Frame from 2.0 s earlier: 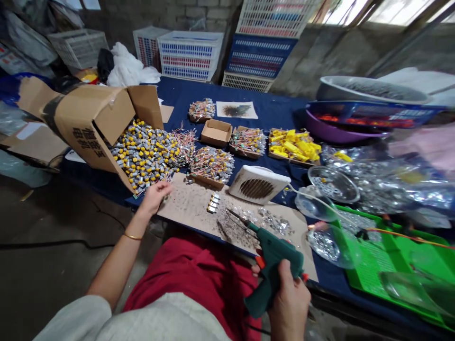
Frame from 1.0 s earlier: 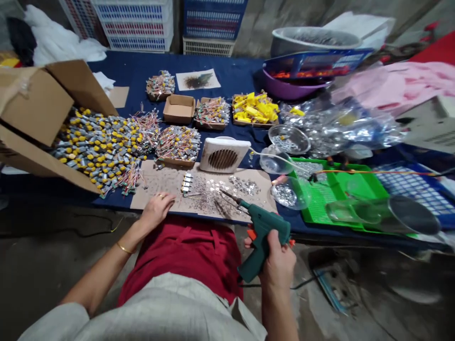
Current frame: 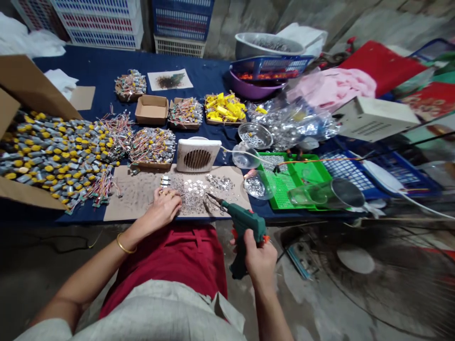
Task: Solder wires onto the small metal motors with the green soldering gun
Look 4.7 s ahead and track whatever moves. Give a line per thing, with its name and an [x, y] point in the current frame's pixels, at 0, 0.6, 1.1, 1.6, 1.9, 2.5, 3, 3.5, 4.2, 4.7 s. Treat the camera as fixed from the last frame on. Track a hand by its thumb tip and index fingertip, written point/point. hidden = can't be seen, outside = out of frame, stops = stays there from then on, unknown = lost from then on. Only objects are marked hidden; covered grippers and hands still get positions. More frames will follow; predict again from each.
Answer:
green soldering gun: [244, 224] [240, 216] [230, 205] [229, 205] [229, 206] [224, 203] [222, 202] [218, 198] [237, 214] [237, 216]
left hand: [180, 203]/[180, 205] [188, 198]/[189, 200] [191, 192]/[191, 193] [188, 194]/[193, 193] [189, 191]/[191, 193] stops
right hand: [244, 227]/[235, 237] [240, 220]/[235, 236] [229, 210]/[229, 226] [228, 210]/[226, 223] [227, 210]/[225, 222] [222, 208]/[222, 218] [219, 207]/[219, 211] [214, 204]/[215, 203] [233, 218]/[230, 222] [234, 220]/[230, 225]

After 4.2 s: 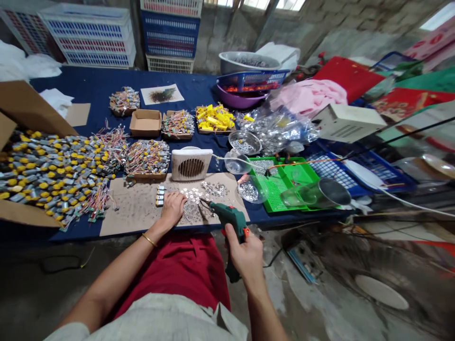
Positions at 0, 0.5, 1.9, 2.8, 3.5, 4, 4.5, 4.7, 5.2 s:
green soldering gun: [230, 219] [230, 221] [231, 229] [240, 231] [241, 236] [228, 236] stops
left hand: [185, 199]/[185, 201] [185, 199]/[185, 201] [174, 215]/[173, 216] [185, 196]/[183, 198] [187, 209]/[188, 210] stops
right hand: [227, 223]/[225, 228] [228, 225]/[225, 231] [230, 232]/[225, 234] [240, 236]/[235, 246] [241, 240]/[235, 247] [226, 240]/[222, 245] stops

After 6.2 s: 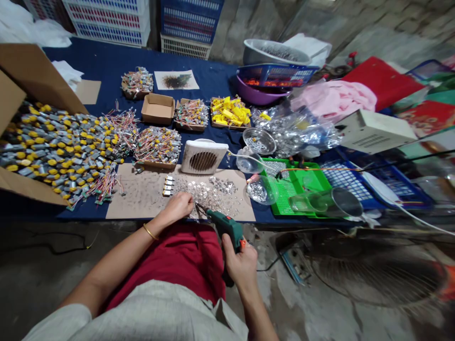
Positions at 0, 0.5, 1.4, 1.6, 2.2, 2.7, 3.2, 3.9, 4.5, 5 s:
green soldering gun: [227, 226] [223, 222] [253, 237] [254, 237] [251, 235] [244, 220] [215, 207] [215, 209] [216, 211] [213, 213]
thin wire lead with tiny circuit board: [200, 211] [197, 211] [192, 219] [191, 218] [192, 219] [173, 207] [155, 195] [157, 200] stops
left hand: [191, 202]/[191, 205] [190, 202]/[191, 205] [189, 203]/[191, 206] [190, 203]/[190, 206] [190, 203]/[191, 206] [151, 189]/[152, 188] [152, 194]/[151, 194] [152, 198]/[153, 200] [153, 205]/[153, 207] [154, 194]/[153, 195]
right hand: [225, 234]/[222, 233] [218, 229]/[216, 226] [258, 237]/[241, 238] [258, 237]/[241, 239] [252, 234]/[240, 242] [247, 223]/[235, 226] [215, 207]/[207, 215] [217, 210]/[208, 217] [218, 213]/[210, 220] [214, 214]/[207, 223]

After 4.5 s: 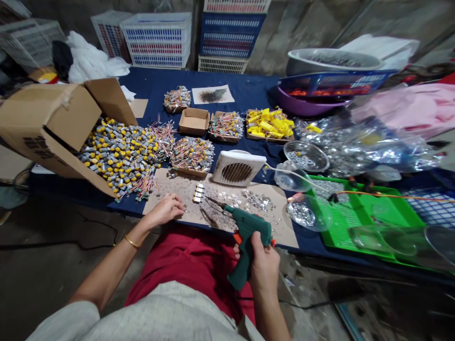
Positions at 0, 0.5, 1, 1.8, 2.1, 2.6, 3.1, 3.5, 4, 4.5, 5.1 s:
green soldering gun: [250, 228] [246, 230] [244, 228] [234, 206] [232, 204] [232, 203] [226, 198] [229, 198] [253, 230] [252, 233] [249, 234]
left hand: [183, 211]/[182, 214] [185, 201]/[183, 202] [188, 201]/[187, 203] [190, 198]/[189, 201] stops
right hand: [252, 230]/[241, 237] [248, 231]/[239, 240] [239, 235]/[238, 248] [232, 209]/[238, 231] [231, 208]/[238, 227] [229, 207]/[240, 226] [223, 203]/[237, 215] [229, 203]/[241, 216] [251, 232]/[244, 241] [256, 235]/[245, 246] [251, 235]/[243, 250]

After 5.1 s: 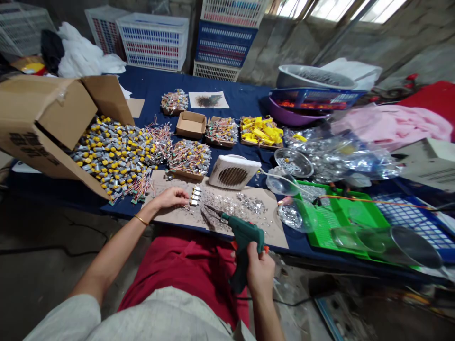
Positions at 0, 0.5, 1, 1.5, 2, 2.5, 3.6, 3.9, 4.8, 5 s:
green soldering gun: [246, 236] [231, 232] [224, 232] [223, 231] [215, 233] [225, 234] [233, 235] [236, 234] [255, 233] [256, 232]
left hand: [188, 203]/[188, 203] [187, 203]/[188, 205] [186, 204]/[187, 206] [186, 204]/[187, 206] [185, 204]/[187, 206] [185, 204]/[187, 206] [181, 205]/[189, 201] [185, 206]/[188, 205] [193, 153]/[193, 157] [189, 154]/[191, 156]
right hand: [248, 238]/[239, 252] [231, 239]/[228, 253] [223, 240]/[220, 248] [220, 240]/[218, 245] [211, 242]/[209, 235] [221, 243]/[219, 237] [230, 242]/[226, 245] [234, 241]/[230, 249] [252, 240]/[246, 253] [255, 238]/[248, 252]

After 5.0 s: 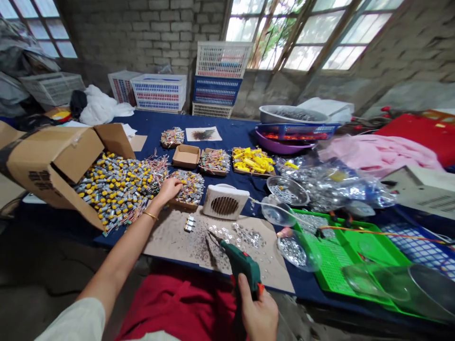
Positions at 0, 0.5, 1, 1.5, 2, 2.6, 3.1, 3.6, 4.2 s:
green soldering gun: [242, 266] [227, 253] [234, 264] [235, 264] [234, 263] [234, 264] [243, 270] [301, 324] [287, 303]
thin wire lead with tiny circuit board: hidden hidden hidden hidden [139, 213] [161, 243] [171, 249] [229, 285] [234, 276]
left hand: [180, 184]/[182, 185] [148, 223]/[146, 221] [153, 231]/[153, 228] [153, 232]/[150, 229] [144, 212]/[142, 219] [159, 236]/[161, 233] [172, 238]/[172, 242] [226, 261]/[226, 265] [234, 255]/[230, 258]
right hand: [240, 272]/[237, 291] [224, 259]/[229, 283] [230, 267]/[233, 292] [232, 270]/[232, 289] [230, 268]/[231, 287] [231, 271]/[230, 288] [242, 274]/[241, 291] [305, 332]/outside [288, 311]/[285, 336]

